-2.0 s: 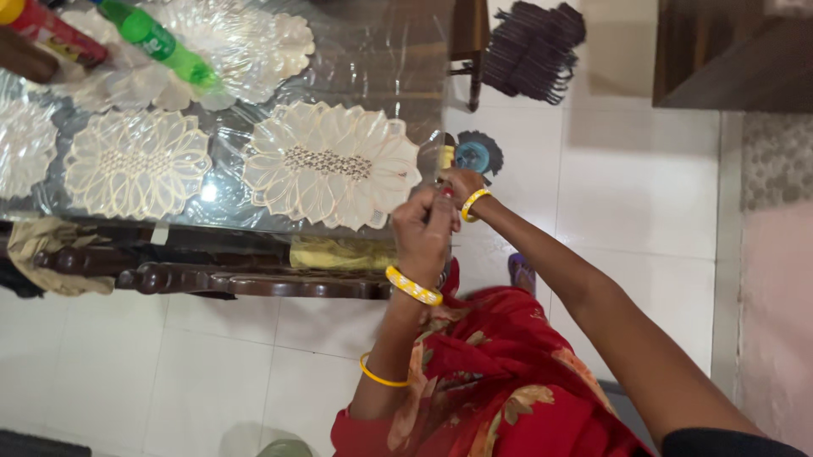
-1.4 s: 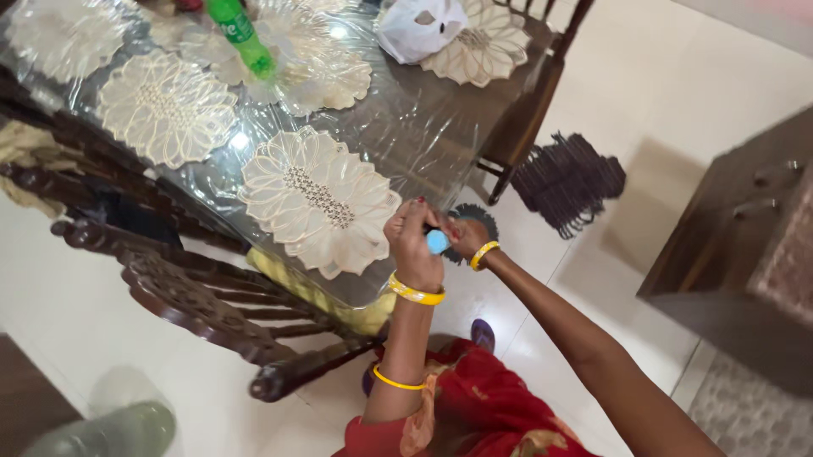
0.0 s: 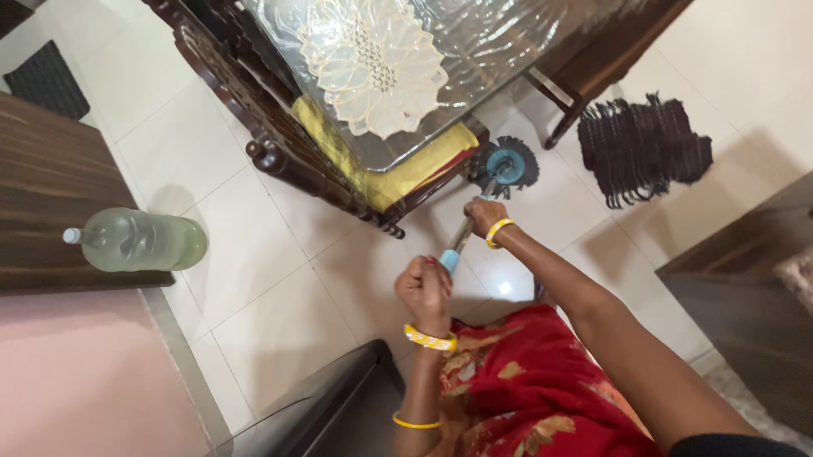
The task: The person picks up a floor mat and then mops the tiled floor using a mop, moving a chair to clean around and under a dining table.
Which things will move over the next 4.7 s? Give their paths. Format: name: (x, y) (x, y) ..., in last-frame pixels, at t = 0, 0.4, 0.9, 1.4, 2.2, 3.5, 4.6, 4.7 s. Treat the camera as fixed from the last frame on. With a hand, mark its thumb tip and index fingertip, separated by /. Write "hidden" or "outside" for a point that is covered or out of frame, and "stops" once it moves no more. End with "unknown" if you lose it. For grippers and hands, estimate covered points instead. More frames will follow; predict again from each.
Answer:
spin mop with blue handle and round head: (483, 197) (531, 146) (500, 158) (556, 124) (596, 48) (613, 110) (696, 23) (712, 13)
dark purple fringed floor mat: (642, 150) (642, 150) (642, 150) (642, 150) (642, 150) (635, 155) (629, 178) (629, 181)
left hand: (428, 258)/(437, 285) (502, 184)/(519, 206) (407, 90)/(426, 122) (483, 18)/(495, 54) (623, 42)/(616, 37) (612, 95)/(613, 96) outside/(717, 5) outside
right hand: (472, 218)/(470, 216) (508, 174)/(504, 172) (477, 181)/(474, 176) (528, 152)/(530, 141) (598, 61)/(595, 52) (618, 185)/(619, 187) (691, 144)/(693, 149) (697, 136)/(700, 143)

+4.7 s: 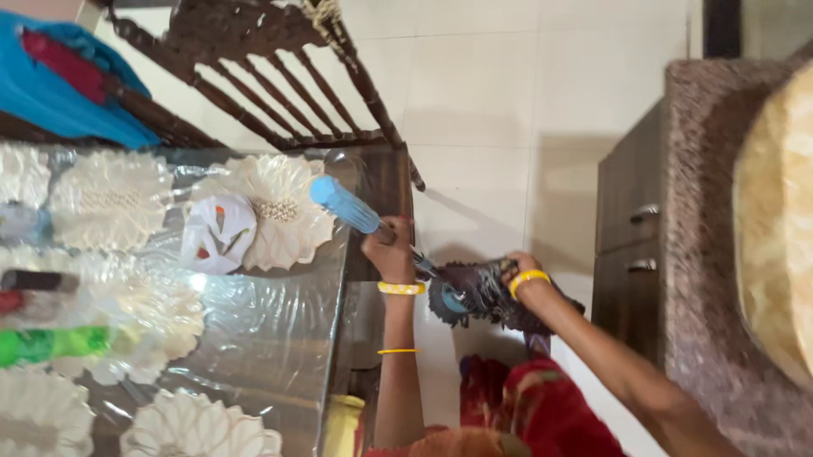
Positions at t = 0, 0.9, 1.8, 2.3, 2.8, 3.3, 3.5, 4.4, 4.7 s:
spin mop with blue handle and round head: (409, 254) (432, 200) (399, 296) (387, 445) (426, 360) (497, 312) (532, 313) outside outside
dark purple fringed floor mat: (498, 292) outside (568, 129) stops
left hand: (401, 219)/(404, 228) (419, 154)/(420, 175) (384, 276)/(385, 288) outside outside (432, 402)/(449, 432) (463, 392)/(477, 426) outside outside
right hand: (503, 249)/(510, 254) outside (397, 302)/(392, 283) (385, 415)/(378, 413) (427, 355)/(424, 355) (495, 315)/(486, 312) (520, 315)/(514, 312) (411, 448)/(412, 443) outside

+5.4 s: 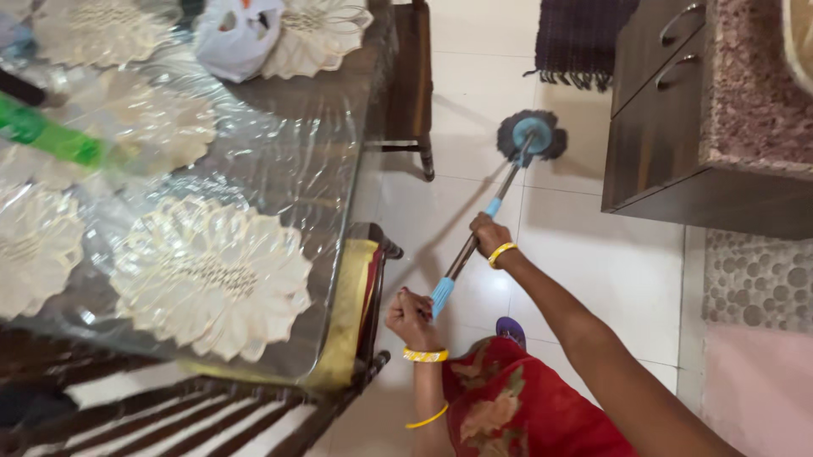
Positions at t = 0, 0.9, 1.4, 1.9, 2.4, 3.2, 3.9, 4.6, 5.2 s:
spin mop with blue handle and round head: (493, 207) (559, 236) (595, 318) (617, 335) (547, 245) (372, 332) (393, 331) (568, 315) (605, 417)
left hand: (402, 291)/(419, 312) (423, 238)/(425, 250) (473, 237)/(467, 260) (508, 286)/(510, 317) (449, 311)/(467, 340) (236, 431)/outside (271, 426)/outside (503, 362)/(492, 397) (536, 433)/outside
right hand: (481, 234)/(476, 231) (519, 248)/(521, 244) (537, 301)/(541, 298) (553, 321)/(556, 316) (511, 267)/(508, 263) (361, 332)/(356, 323) (385, 334)/(384, 331) (530, 310)/(531, 307) (559, 379)/(561, 373)

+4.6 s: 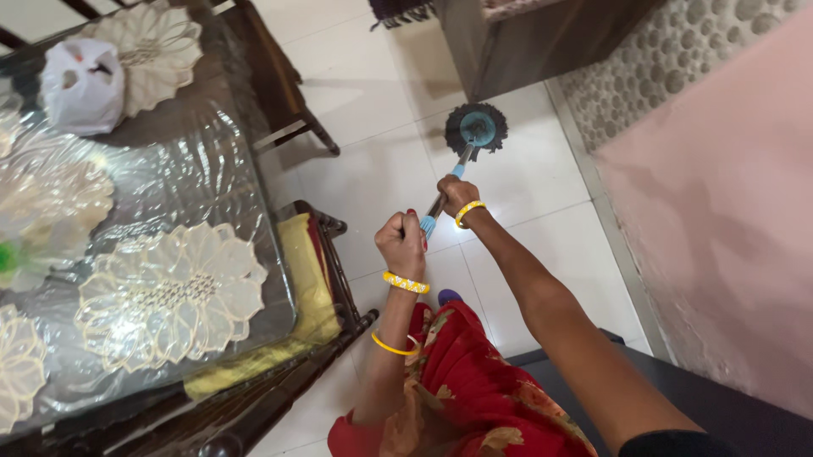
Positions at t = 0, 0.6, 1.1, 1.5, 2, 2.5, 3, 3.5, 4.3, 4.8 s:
spin mop with blue handle and round head: (457, 173) (513, 227) (401, 320) (392, 286) (478, 258) (569, 315) (565, 358) (512, 374) (424, 235) (336, 292)
left hand: (411, 212)/(414, 238) (456, 247)/(450, 274) (309, 383)/(306, 411) (292, 369)/(301, 392) (386, 290)/(382, 317) (495, 313)/(481, 338) (506, 346)/(484, 368) (448, 379)/(425, 402) (400, 313)/(410, 329) (352, 369)/(361, 381)
right hand: (445, 196)/(445, 193) (488, 232)/(488, 227) (380, 314)/(384, 309) (376, 294)/(376, 291) (447, 263)/(447, 259) (523, 302)/(524, 302) (528, 332)/(530, 329) (486, 336)/(486, 339) (422, 232)/(420, 232) (358, 286)/(356, 287)

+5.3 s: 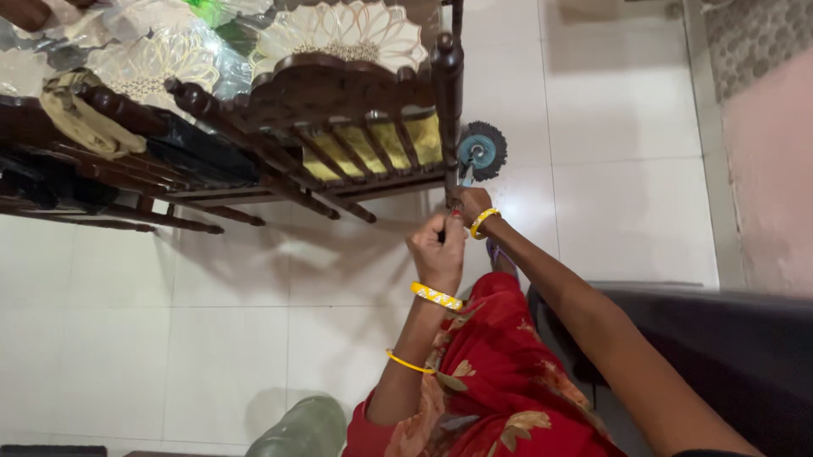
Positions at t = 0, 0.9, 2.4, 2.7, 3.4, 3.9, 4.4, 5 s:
spin mop with blue handle and round head: (466, 184) (478, 163) (623, 200) (586, 166) (456, 222) (359, 338) (401, 309) (541, 230)
left hand: (455, 215)/(457, 238) (466, 228)/(463, 249) (581, 162)/(565, 186) (539, 181)/(530, 204) (390, 254)/(396, 284) (206, 422)/outside (280, 383)/(286, 413) (484, 266)/(482, 291)
right hand: (450, 207)/(450, 199) (469, 196)/(466, 191) (575, 207)/(581, 206) (549, 191)/(550, 184) (441, 242)/(443, 237) (345, 334)/(346, 330) (391, 316)/(390, 309) (523, 244)/(521, 240)

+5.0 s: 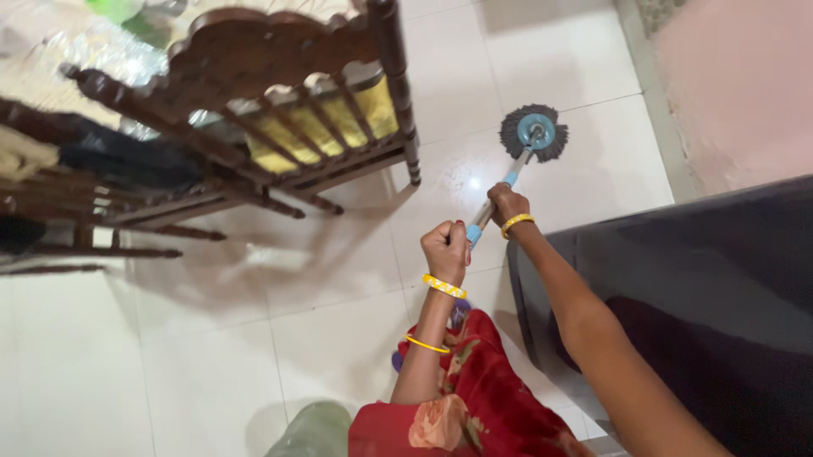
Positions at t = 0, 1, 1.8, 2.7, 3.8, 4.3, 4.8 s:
spin mop with blue handle and round head: (509, 180) (498, 234) (298, 358) (516, 215) (365, 269) (344, 268) (379, 261)
left hand: (461, 222)/(462, 248) (422, 253)/(421, 278) outside (457, 258)/(453, 283) (222, 273)/(218, 295) (196, 280)/(200, 301) (247, 231)/(238, 258)
right hand: (494, 201)/(491, 198) (467, 243)/(471, 242) (293, 361)/(291, 360) (502, 236)/(497, 226) (338, 272)/(344, 265) (327, 268)/(331, 262) (354, 250)/(359, 249)

